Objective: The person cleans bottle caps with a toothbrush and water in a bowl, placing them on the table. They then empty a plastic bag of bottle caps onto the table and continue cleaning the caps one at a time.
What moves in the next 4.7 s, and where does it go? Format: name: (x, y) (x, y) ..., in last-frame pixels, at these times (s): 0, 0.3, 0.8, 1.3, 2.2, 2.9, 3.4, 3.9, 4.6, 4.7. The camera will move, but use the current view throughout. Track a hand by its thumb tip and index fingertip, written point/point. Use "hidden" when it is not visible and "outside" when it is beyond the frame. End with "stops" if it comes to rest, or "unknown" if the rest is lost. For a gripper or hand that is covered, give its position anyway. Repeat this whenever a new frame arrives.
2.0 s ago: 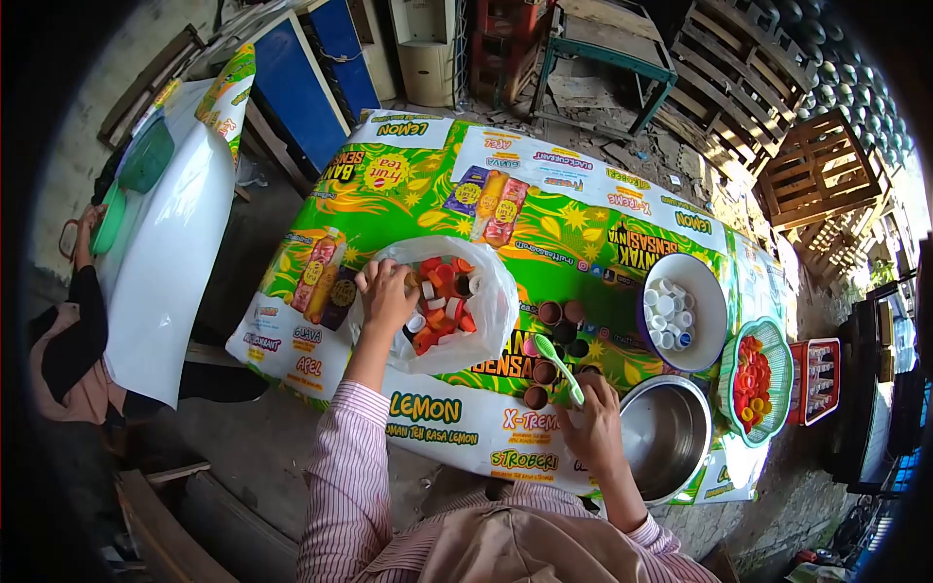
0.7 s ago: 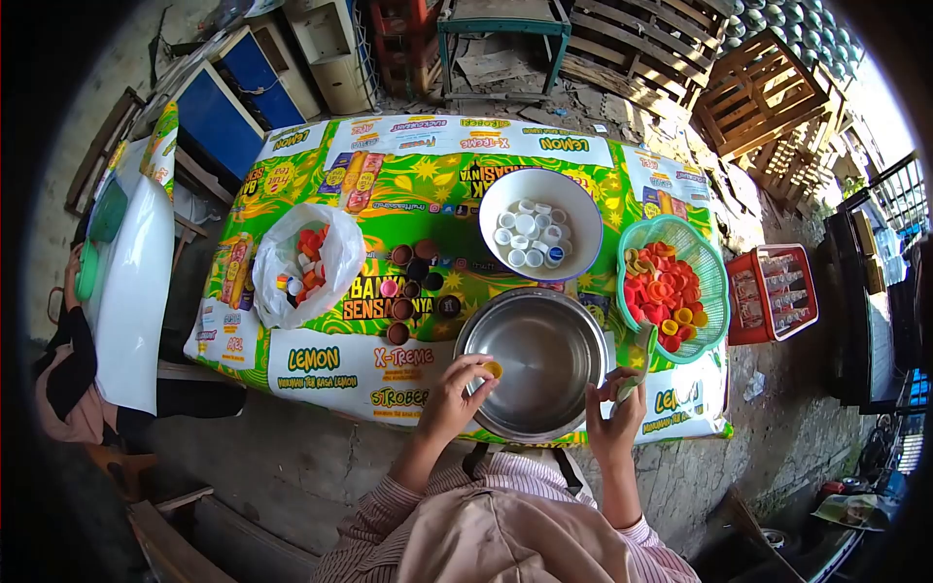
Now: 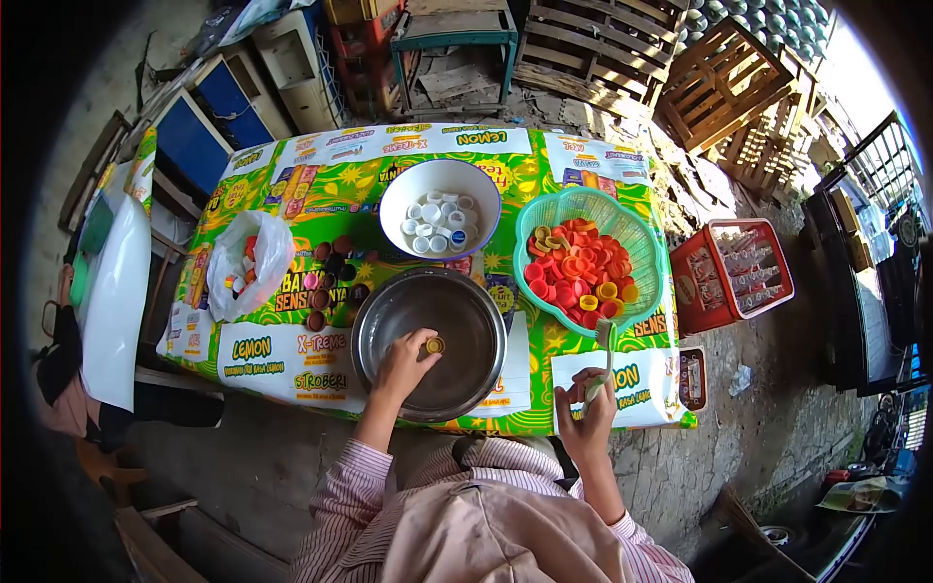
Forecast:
green and white toothbrush: (602, 359) (590, 371) (558, 366) (463, 361) (470, 351) (478, 328) (466, 344) (463, 356) (468, 352) (480, 332)
yellow bottle cap: (433, 345) (433, 345) (434, 342) (438, 343) (440, 341) (442, 328) (432, 340) (435, 343) stops
left hand: (437, 353)/(433, 333) (437, 354)/(434, 335) (431, 343)/(428, 341) (422, 343)/(438, 337) (420, 344)/(433, 337) (427, 333)/(439, 325) (439, 351)/(393, 296) (443, 354)/(390, 296) (444, 354)/(393, 305) (447, 356)/(395, 306)
right hand: (561, 391)/(576, 384) (550, 400)/(564, 392) (528, 402)/(544, 397) (493, 403)/(490, 368) (497, 394)/(491, 356) (507, 373)/(502, 334) (505, 380)/(493, 344) (501, 387)/(487, 353) (504, 384)/(493, 348) (505, 373)/(499, 336)

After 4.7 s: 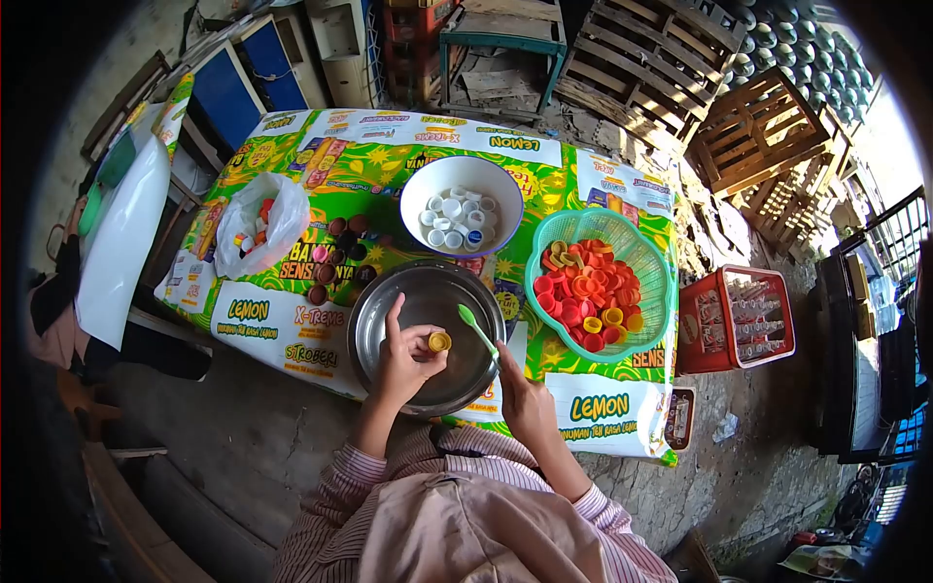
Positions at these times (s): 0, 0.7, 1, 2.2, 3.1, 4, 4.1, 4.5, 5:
green and white toothbrush: (481, 335) (599, 236) (613, 234) (596, 333) (527, 334) (436, 370) (435, 372) (422, 371) (425, 364)
dark bottle cap: (337, 257) (337, 257) (337, 257) (441, 331) (435, 325) (405, 344) (407, 343) (398, 341) (410, 337)
left hand: (443, 353)/(401, 294) (390, 312)/(363, 275) (332, 281)/(317, 265) (441, 343)/(447, 321) (431, 323)/(437, 326) (421, 357)/(424, 334) (416, 357)/(420, 334) (409, 357)/(414, 328) (408, 354)/(411, 331)
right hand: (499, 381)/(499, 343) (575, 268)/(573, 277) (589, 265)/(615, 250) (565, 364)/(588, 335) (527, 377)/(539, 346) (457, 428)/(456, 380) (452, 428)/(456, 382) (437, 429)/(441, 385) (424, 425)/(435, 387)

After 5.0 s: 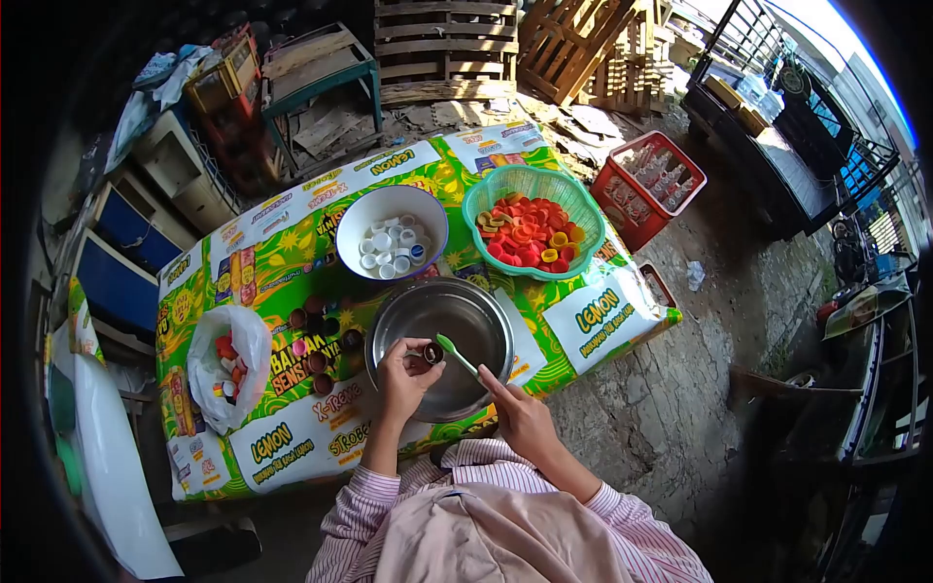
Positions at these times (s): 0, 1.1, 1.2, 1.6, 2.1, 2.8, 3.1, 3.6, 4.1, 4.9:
green and white toothbrush: (462, 360) (473, 339) (467, 348) (467, 339) (484, 323) (490, 329) (486, 334) (469, 352) (471, 349) (475, 284)
dark bottle cap: (432, 353) (430, 345) (431, 344) (437, 338) (438, 360) (434, 377) (436, 361) (440, 341) (441, 342) (473, 326)
left hand: (440, 365)/(429, 346) (421, 350)/(433, 337) (421, 350)/(434, 338) (421, 344)/(442, 329) (413, 340)/(404, 318) (441, 388)/(431, 368) (441, 374)/(435, 352) (450, 352)/(404, 296) (446, 354)/(394, 301) (478, 355)/(422, 306)
right hand: (494, 408)/(484, 368) (500, 387)/(491, 348) (498, 393)/(486, 354) (501, 380)/(490, 340) (521, 364)/(507, 329) (525, 367)/(512, 335) (522, 374)/(508, 341) (507, 385)/(490, 350) (510, 379)/(491, 348) (482, 325)/(487, 329)

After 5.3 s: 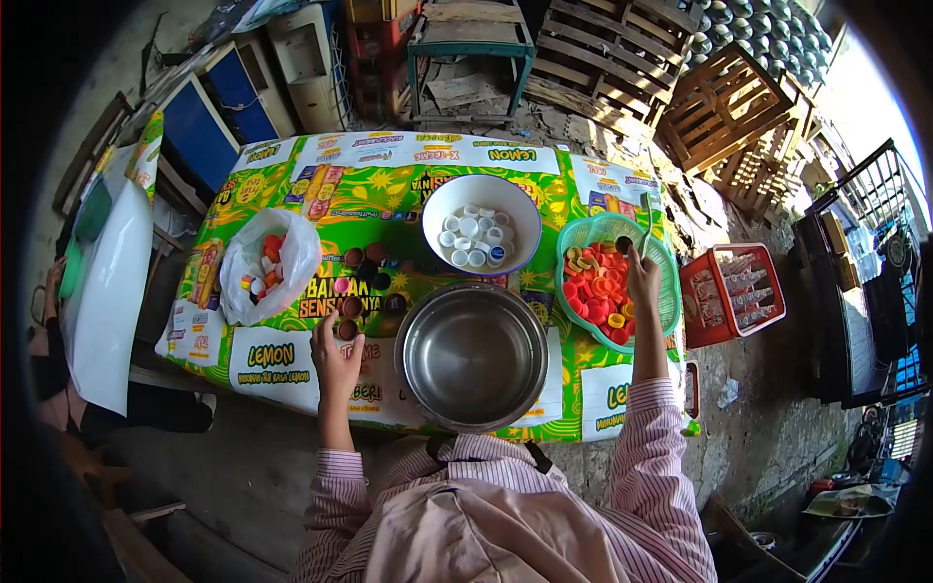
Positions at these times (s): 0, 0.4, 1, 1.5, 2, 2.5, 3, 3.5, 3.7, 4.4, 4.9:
green and white toothbrush: (646, 233) (575, 303) (560, 348) (594, 372) (527, 353) (514, 356) (483, 360) (484, 367) (506, 354) (495, 361) (514, 350)
dark bottle cap: (624, 245) (598, 244) stops
brown bottle cap: (345, 329) (345, 330) (445, 346) (476, 353) (482, 339) (475, 341) (472, 337) (468, 334) (469, 340) (467, 346) (480, 349)
left hand: (359, 337)/(335, 312) (354, 343)/(341, 325) (444, 361)/(453, 309) (470, 365)/(485, 307) (469, 339)/(482, 341) (456, 339)/(480, 342) (452, 335)/(471, 336) (447, 333)/(470, 331) (449, 335)/(473, 335) (471, 363)/(454, 317) (488, 364)/(462, 316)
right hand: (628, 247)/(628, 266) (548, 338)/(548, 330) (532, 372)/(532, 360) (565, 394)/(568, 384) (539, 396)/(547, 363) (523, 406)/(528, 368) (509, 411)/(507, 370) (506, 417)/(504, 380) (515, 406)/(518, 369) (522, 407)/(512, 372) (530, 395)/(533, 364)

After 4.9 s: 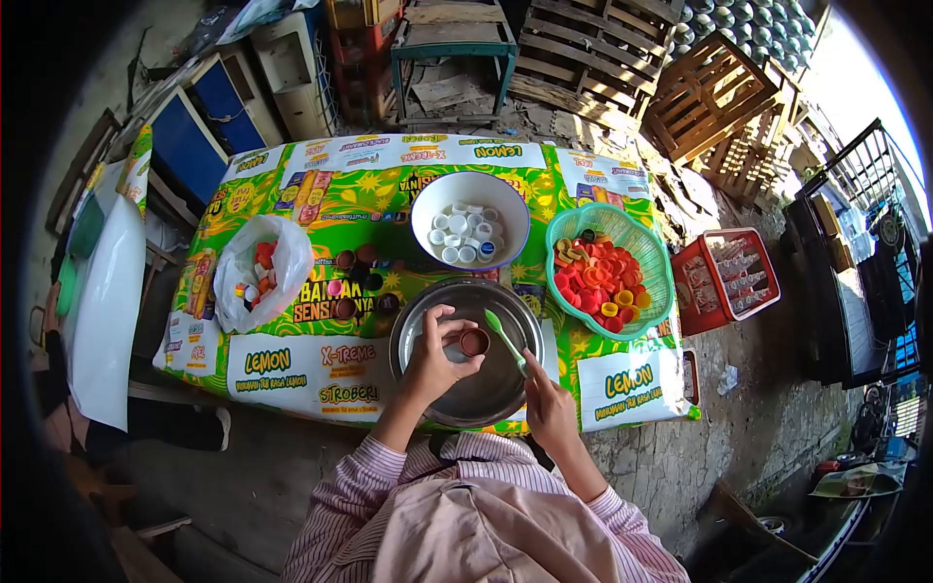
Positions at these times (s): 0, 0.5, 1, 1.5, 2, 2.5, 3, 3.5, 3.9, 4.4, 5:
green and white toothbrush: (507, 341) (547, 299) (589, 274) (546, 325) (527, 332) (525, 335) (531, 340) (518, 339) (511, 342) (505, 339) (531, 351)
brown bottle cap: (474, 343) (520, 336) (582, 259) stops
left hand: (482, 357)/(454, 310) (475, 364)/(448, 310) (368, 326)/(353, 305) (388, 320)/(380, 301) (376, 319)/(381, 307) (380, 319)/(390, 307) (390, 312)/(396, 299) (390, 319)/(387, 313) (383, 318)/(376, 304) (377, 322)/(369, 292) (390, 307)/(378, 280)
right hand: (526, 386)/(528, 354) (532, 332)/(536, 350) (564, 300)/(589, 280) (525, 362)/(546, 337) (507, 365)/(528, 342) (507, 369)/(525, 345) (512, 371)/(526, 348) (498, 375)/(511, 350) (491, 376)/(506, 351) (483, 372)/(494, 350) (509, 382)/(521, 360)

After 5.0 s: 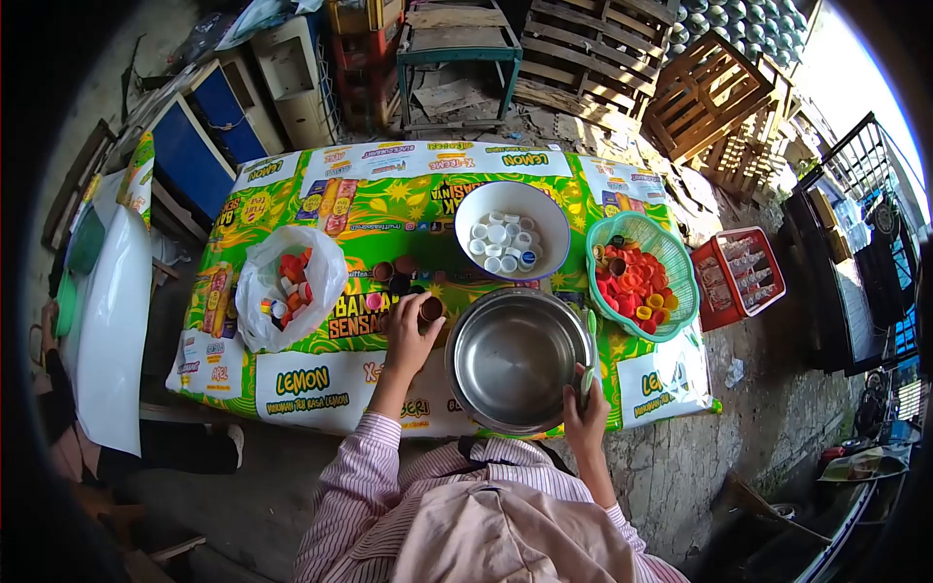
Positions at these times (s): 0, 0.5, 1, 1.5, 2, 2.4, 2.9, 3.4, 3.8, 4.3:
green and white toothbrush: (589, 357) (625, 358) (633, 357) (616, 353) (565, 359) (563, 357) (564, 357) (564, 362) stops
brown bottle cap: (432, 309) (538, 365) (526, 360) (529, 356) (535, 355) (534, 355) (522, 353) (530, 356) (534, 361) (538, 353)
left hand: (441, 319)/(428, 292) (539, 381)/(549, 354) (521, 374)/(534, 327) (528, 359)/(523, 360) (520, 354)/(531, 354) (529, 362)/(523, 356) (523, 361)/(524, 343) (526, 357)/(525, 343) stops
right hand: (569, 388)/(579, 365) (602, 387)/(611, 366) (612, 386)/(620, 368) (601, 389)/(611, 367) (580, 404)/(583, 369) (580, 402)/(580, 368) (573, 409)/(573, 374) (576, 411)/(581, 374) (582, 408)/(585, 373) (585, 410)/(590, 373)

